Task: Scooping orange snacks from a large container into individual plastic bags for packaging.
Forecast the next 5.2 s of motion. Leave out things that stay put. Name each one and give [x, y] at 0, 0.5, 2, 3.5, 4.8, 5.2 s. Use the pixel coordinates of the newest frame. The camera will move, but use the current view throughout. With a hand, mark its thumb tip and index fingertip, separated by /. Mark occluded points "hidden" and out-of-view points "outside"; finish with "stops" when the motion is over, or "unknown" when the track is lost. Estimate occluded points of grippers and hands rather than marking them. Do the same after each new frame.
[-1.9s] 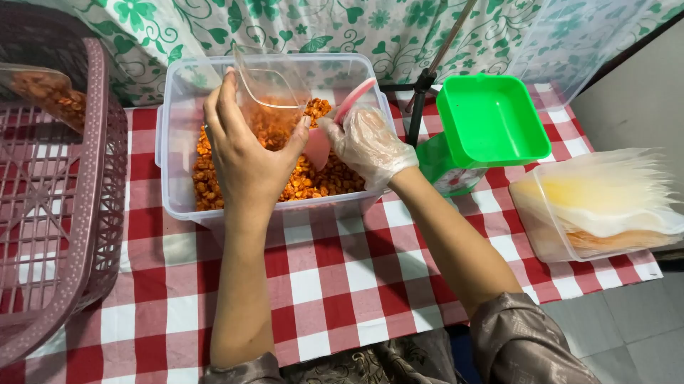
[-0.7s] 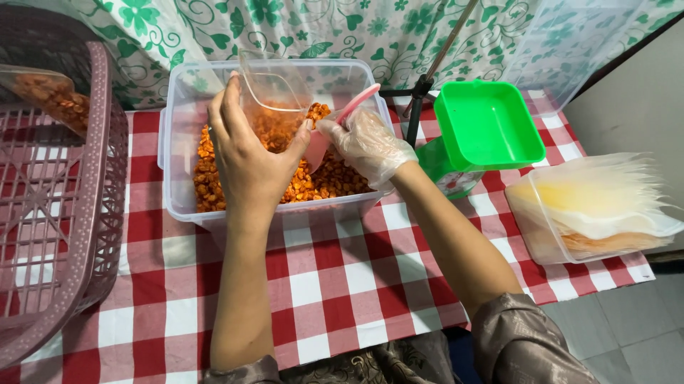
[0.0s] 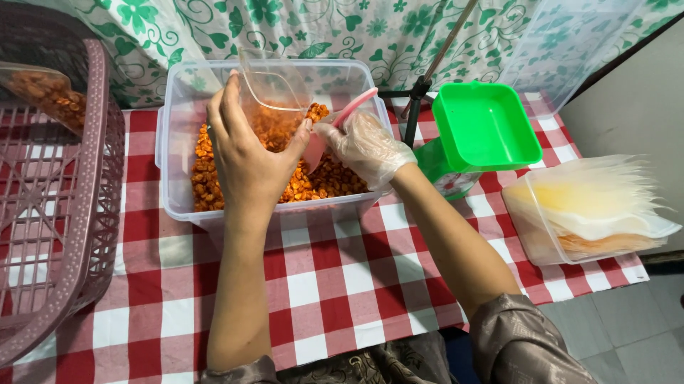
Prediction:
pink plastic scoop: [322, 139] [322, 139] [342, 92] [313, 102] [316, 130] [317, 133]
clear plastic snack bag: [274, 105] [274, 104] [257, 103] [260, 97] stops
left hand: [306, 121]/[235, 76] [306, 122]/[235, 75] [288, 113]/[208, 72] [300, 113]/[222, 72] [303, 113]/[229, 71] [302, 111]/[228, 71]
right hand: [317, 126]/[328, 149] [322, 130]/[321, 141] [358, 77]/[349, 94] [291, 101]/[310, 100] [308, 113]/[329, 128] [313, 118]/[332, 130]

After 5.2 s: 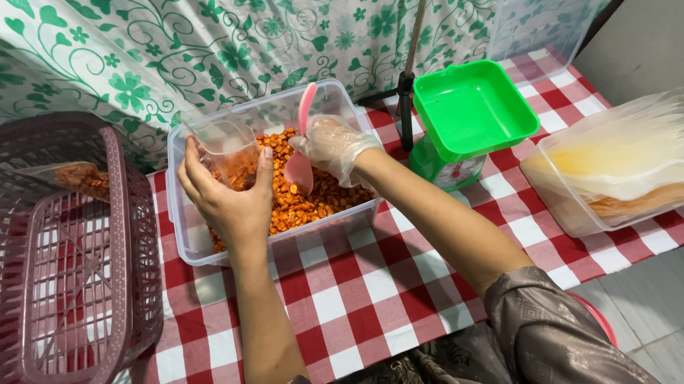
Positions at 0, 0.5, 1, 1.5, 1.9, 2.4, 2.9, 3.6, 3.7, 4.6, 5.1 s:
pink plastic scoop: [299, 160] [295, 161] [296, 168] [295, 163] [290, 165] [295, 170] [292, 173] [291, 168] [292, 168] [289, 172] [291, 166]
clear plastic snack bag: [229, 148] [228, 147] [228, 148] [228, 148] [228, 148] [229, 148] [229, 148] [228, 149] [228, 149] [214, 153] [204, 156]
left hand: [268, 150]/[191, 135] [270, 150]/[192, 135] [268, 150]/[190, 136] [267, 150]/[191, 136] [267, 150]/[191, 136] [267, 150]/[190, 136] [268, 151]/[191, 137] [267, 150]/[190, 136] [266, 150]/[190, 136] [254, 149]/[173, 141] [240, 147]/[154, 147]
right hand: [290, 147]/[314, 153] [280, 150]/[307, 157] [277, 156]/[303, 166] [283, 147]/[305, 152] [284, 152]/[306, 157] [281, 159]/[305, 160] [278, 160]/[303, 167] [278, 155]/[306, 159] [280, 156]/[306, 161] [274, 153]/[294, 162] [274, 140]/[285, 154]

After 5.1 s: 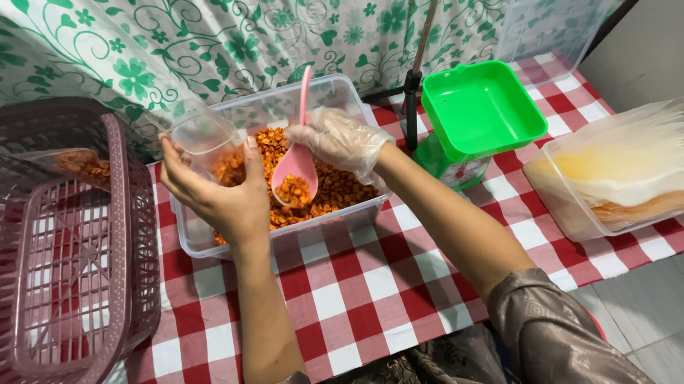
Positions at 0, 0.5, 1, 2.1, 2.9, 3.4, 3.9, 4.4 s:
pink plastic scoop: [297, 160] [324, 71] [267, 86] [300, 142] [310, 154] [312, 157] stops
clear plastic snack bag: [212, 145] [244, 139] [254, 142] [234, 142] stops
left hand: [248, 138]/[162, 135] [276, 148]/[203, 126] [289, 154]/[213, 124] [268, 148]/[190, 130] [271, 146]/[191, 128] stops
right hand: [282, 133]/[292, 147] [337, 39]/[331, 73] [270, 61]/[272, 66] [293, 140]/[294, 140] [301, 136]/[308, 145] [306, 140]/[310, 149] [304, 137]/[318, 146] [303, 142]/[316, 143]

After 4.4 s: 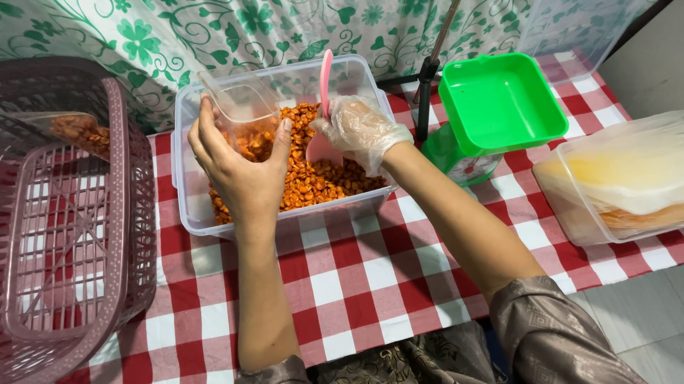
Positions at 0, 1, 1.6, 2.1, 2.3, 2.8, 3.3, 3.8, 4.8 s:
right hand: [314, 123]/[327, 126] [308, 123]/[329, 141] [308, 117]/[330, 129] [315, 112]/[339, 128] [311, 123]/[332, 141] [307, 126]/[325, 140] [306, 127]/[322, 141] [315, 117]/[339, 134] [310, 126]/[331, 142]

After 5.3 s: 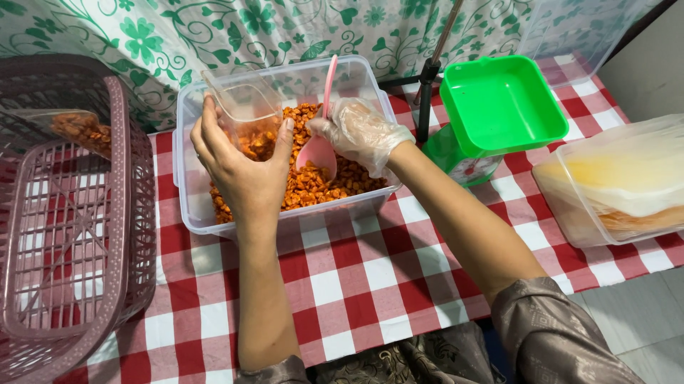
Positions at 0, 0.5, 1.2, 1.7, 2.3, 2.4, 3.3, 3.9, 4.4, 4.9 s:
pink plastic scoop: [318, 147] [320, 147] [324, 118] [340, 43] [303, 47] [296, 57] [305, 148] [312, 158] [316, 141] [339, 47]
clear plastic snack bag: [250, 114] [250, 113] [252, 116] [263, 113] [249, 113] [231, 118] [218, 123] [229, 120] [232, 118] [265, 116]
left hand: [287, 123]/[207, 97] [287, 123]/[208, 96] [287, 123]/[208, 98] [297, 128]/[221, 97] [288, 126]/[203, 104] [271, 120]/[182, 109] [253, 120]/[162, 116] [263, 121]/[176, 110] [266, 124]/[184, 108] [296, 131]/[222, 99]
right hand: [310, 121]/[324, 137] [312, 122]/[335, 136] [326, 85]/[336, 112] [379, 5]/[379, 41] [319, 40]/[339, 32] [304, 41]/[306, 47] [296, 142]/[304, 140] [301, 140]/[320, 161] [314, 117]/[323, 135] [364, 18]/[354, 38]

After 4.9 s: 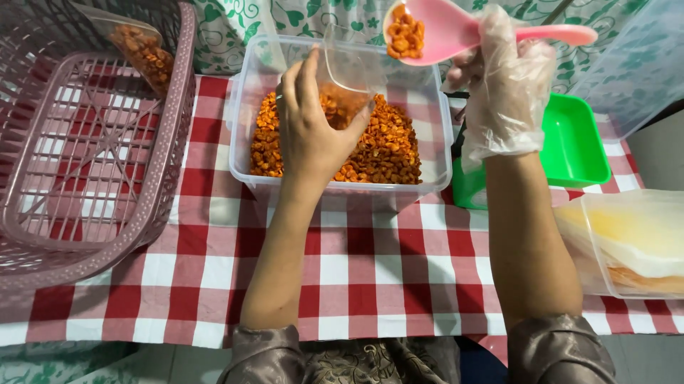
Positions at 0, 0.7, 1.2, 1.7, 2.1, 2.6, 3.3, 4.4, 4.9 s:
pink plastic scoop: [454, 32] [416, 42] [429, 40] [392, 78] [384, 111] [378, 118] [378, 126] [379, 128] [402, 100]
clear plastic snack bag: [348, 81] [353, 83] [354, 83] [346, 81] [330, 80] stops
left hand: [369, 105]/[316, 52] [381, 107]/[321, 52] [379, 107]/[321, 52] [370, 103]/[314, 52] [352, 93]/[295, 51] [351, 92]/[292, 50] [353, 94]/[296, 51] stops
right hand: [497, 10]/[468, 29] [445, 27]/[431, 29] [459, 36]/[448, 25] [400, 67]/[392, 67] [362, 112]/[358, 104] [371, 114]/[367, 115] [384, 109]/[393, 142] [385, 104]/[390, 135] [421, 77]/[407, 99]

